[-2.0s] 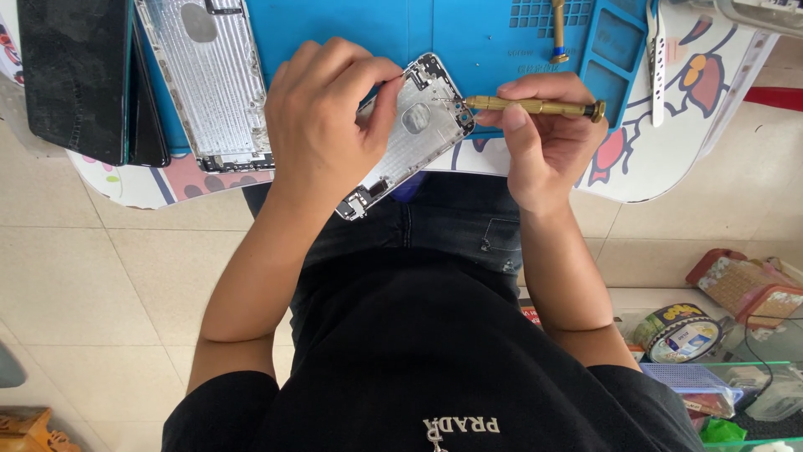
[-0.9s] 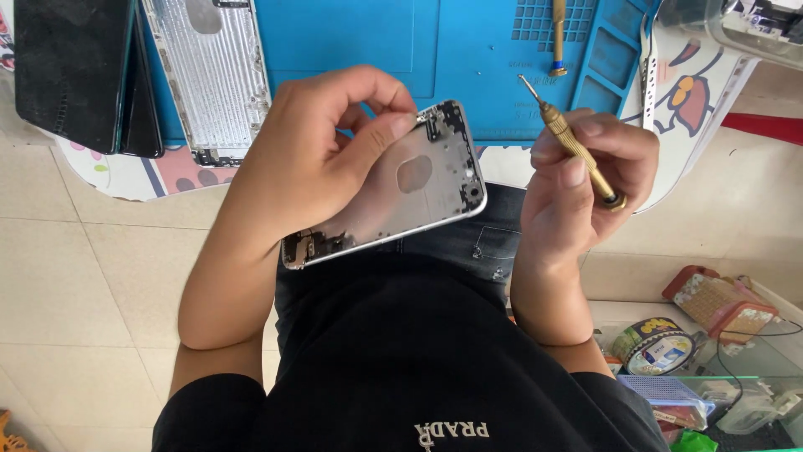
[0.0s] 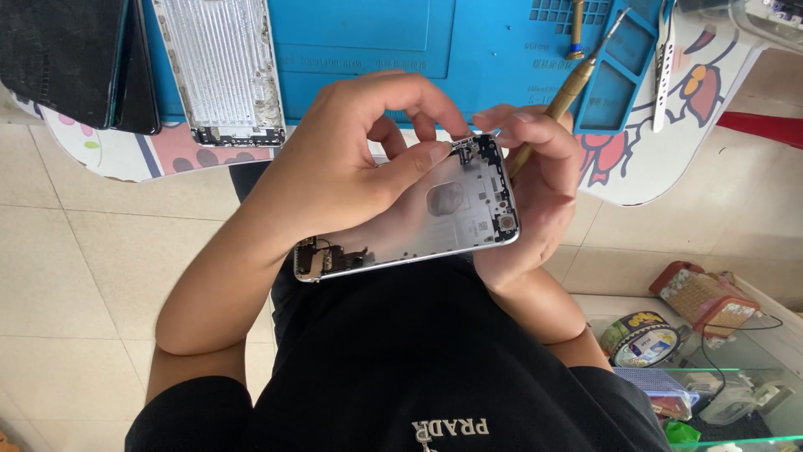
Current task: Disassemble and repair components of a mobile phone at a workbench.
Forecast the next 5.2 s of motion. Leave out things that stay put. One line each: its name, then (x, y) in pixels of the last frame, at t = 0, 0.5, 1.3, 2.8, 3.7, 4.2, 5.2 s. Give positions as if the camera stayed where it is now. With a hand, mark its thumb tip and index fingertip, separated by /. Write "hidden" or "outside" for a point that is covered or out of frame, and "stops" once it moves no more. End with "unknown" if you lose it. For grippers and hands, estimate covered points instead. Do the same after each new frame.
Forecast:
silver phone back housing: (406, 211) (412, 210) (410, 204) (400, 199) (402, 169) (404, 141) (409, 134)
gold precision screwdriver: (563, 99) (567, 90) (553, 85) (534, 83) (591, 79) (509, 126) (492, 118)
left hand: (433, 150)/(457, 137) (442, 152)/(469, 141) (438, 140)/(462, 123) (436, 135)/(444, 123) (420, 105)/(431, 87) (411, 78)/(418, 62) (409, 78)/(415, 56)
right hand: (559, 209)/(514, 131) (502, 264)/(550, 81) (474, 235)/(536, 76) (456, 226)/(504, 79) (582, 139)/(552, 97) (499, 126)/(522, 127) (484, 113)/(502, 114)

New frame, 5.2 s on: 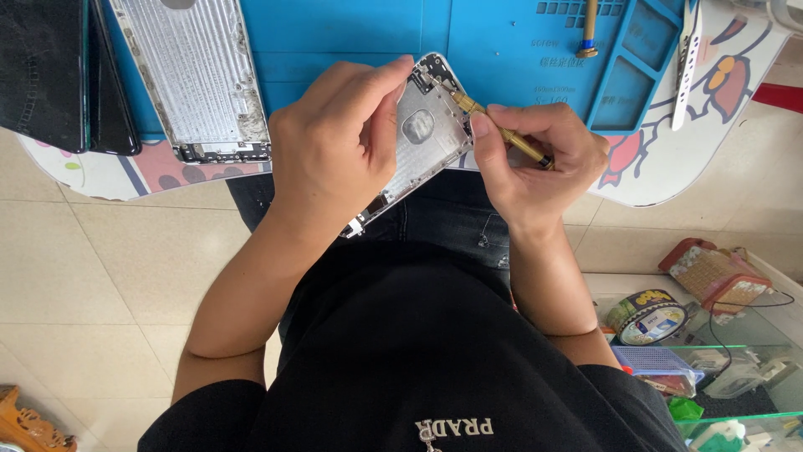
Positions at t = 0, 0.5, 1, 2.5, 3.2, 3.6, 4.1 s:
silver phone back housing: (400, 146) (400, 145) (401, 146) (341, 168) (343, 172) stops
gold precision screwdriver: (492, 122) (490, 122) (491, 123) (527, 94) (525, 107) (526, 114) (528, 122)
left hand: (399, 83)/(405, 62) (400, 84)/(405, 63) (400, 85)/(405, 63) (393, 124)/(407, 121) stops
right hand: (483, 117)/(503, 116) (479, 116)/(500, 116) (480, 114)/(500, 117) (490, 109)/(501, 90) (480, 120)/(493, 102) (479, 123)/(495, 107) (484, 128)/(499, 110)

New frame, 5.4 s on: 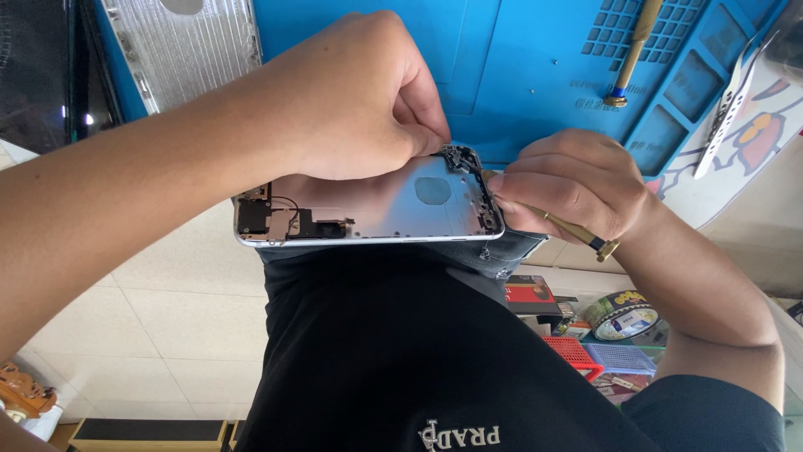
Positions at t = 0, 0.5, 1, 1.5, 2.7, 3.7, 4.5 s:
silver phone back housing: (369, 197) (371, 199) (371, 202) (372, 201) (375, 202) (375, 200) (401, 195)
gold precision screwdriver: (540, 210) (540, 211) (540, 212) (543, 213) (546, 217) (546, 202) (554, 174)
left hand: (424, 142)/(442, 140) (424, 144)/(439, 142) (423, 145)/(441, 141) (428, 141)/(441, 140) (435, 143)/(445, 139) (437, 136)/(441, 129) (432, 112)/(449, 98)
right hand: (485, 194)/(501, 180) (487, 192)/(502, 179) (485, 194)/(502, 179) (486, 191)/(504, 181) (484, 203)/(503, 182) (502, 183)/(501, 159) (515, 171)/(553, 166)

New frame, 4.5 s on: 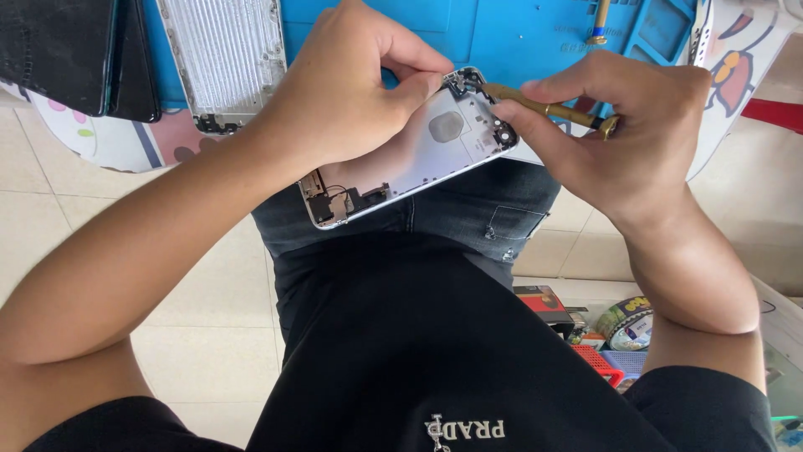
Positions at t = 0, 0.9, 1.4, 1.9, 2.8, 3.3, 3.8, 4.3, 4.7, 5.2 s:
silver phone back housing: (409, 148) (434, 131) (441, 85) (439, 66) (451, 45) stops
gold precision screwdriver: (540, 105) (548, 74) (563, 67) (558, 62) (548, 97) (544, 115) (536, 110) (541, 107) (549, 104) (544, 109)
left hand: (431, 75)/(444, 63) (438, 63)/(451, 40) (441, 25)/(447, 1) (437, 24)/outside (485, 122)/(497, 56) (477, 129)/(483, 105) (457, 98)/(435, 19) (464, 110)/(427, 14) (484, 104)/outside (481, 111)/outside
right hand: (506, 108)/(538, 98) (521, 80)/(553, 80) (542, 67)/(572, 62) (541, 61)/(566, 53) (524, 99)/(557, 82) (521, 118)/(550, 97) (513, 117)/(538, 97) (523, 109)/(539, 94) (534, 103)/(547, 90) (537, 109)/(542, 97)

